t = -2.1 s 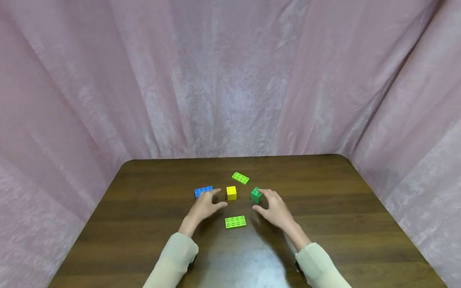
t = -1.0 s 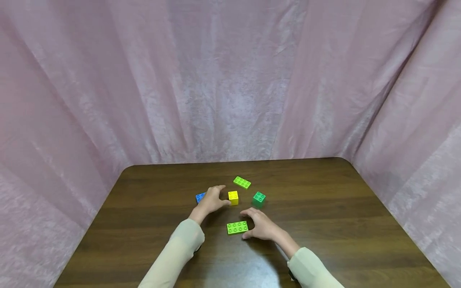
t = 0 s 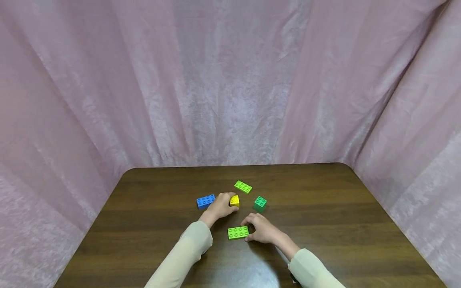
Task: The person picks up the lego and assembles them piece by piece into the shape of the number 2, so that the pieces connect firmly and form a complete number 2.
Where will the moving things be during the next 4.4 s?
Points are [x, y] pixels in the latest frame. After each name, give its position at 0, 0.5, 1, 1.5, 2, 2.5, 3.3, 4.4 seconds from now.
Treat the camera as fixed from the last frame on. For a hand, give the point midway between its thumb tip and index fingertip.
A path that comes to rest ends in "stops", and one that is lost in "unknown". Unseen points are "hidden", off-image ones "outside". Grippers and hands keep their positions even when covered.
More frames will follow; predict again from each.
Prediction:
yellow square lego brick: [235, 201] [234, 202] [230, 200] [233, 198] [230, 200] [225, 209] [224, 219] [230, 223]
left hand: [235, 200] [233, 202] [229, 200] [232, 200] [229, 202] [225, 211] [224, 221] [230, 225]

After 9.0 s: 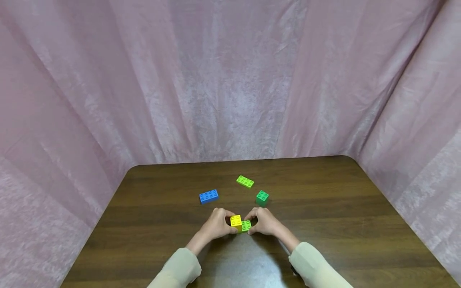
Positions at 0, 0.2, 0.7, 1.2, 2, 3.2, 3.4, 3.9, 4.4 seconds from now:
left hand: [236, 224] [236, 224] [235, 225] [235, 225] [234, 225] [206, 196] stops

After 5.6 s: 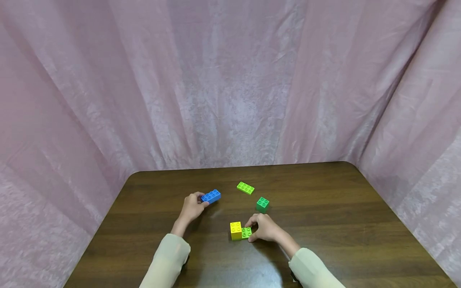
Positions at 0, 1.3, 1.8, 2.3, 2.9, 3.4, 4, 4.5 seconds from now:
blue rectangular lego brick: [211, 197] [233, 206] [235, 215] [238, 220] [240, 222] stops
left hand: [205, 199] [226, 207] [227, 215] [230, 220] [232, 223] stops

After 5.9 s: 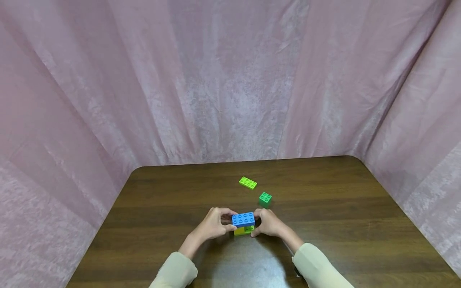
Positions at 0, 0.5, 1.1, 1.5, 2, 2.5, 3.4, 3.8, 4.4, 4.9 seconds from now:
right hand: [249, 229] [249, 229] [250, 227] [254, 220] [265, 204] [272, 196] [264, 200] [265, 200] [269, 199] [265, 196]

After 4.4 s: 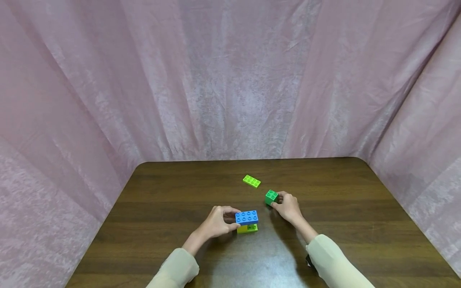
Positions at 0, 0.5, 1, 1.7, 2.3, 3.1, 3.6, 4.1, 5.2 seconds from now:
dark green square lego brick: [271, 197] [268, 194] [262, 195] [254, 205] [252, 211] stops
right hand: [272, 198] [269, 195] [263, 196] [255, 206] [252, 211] stops

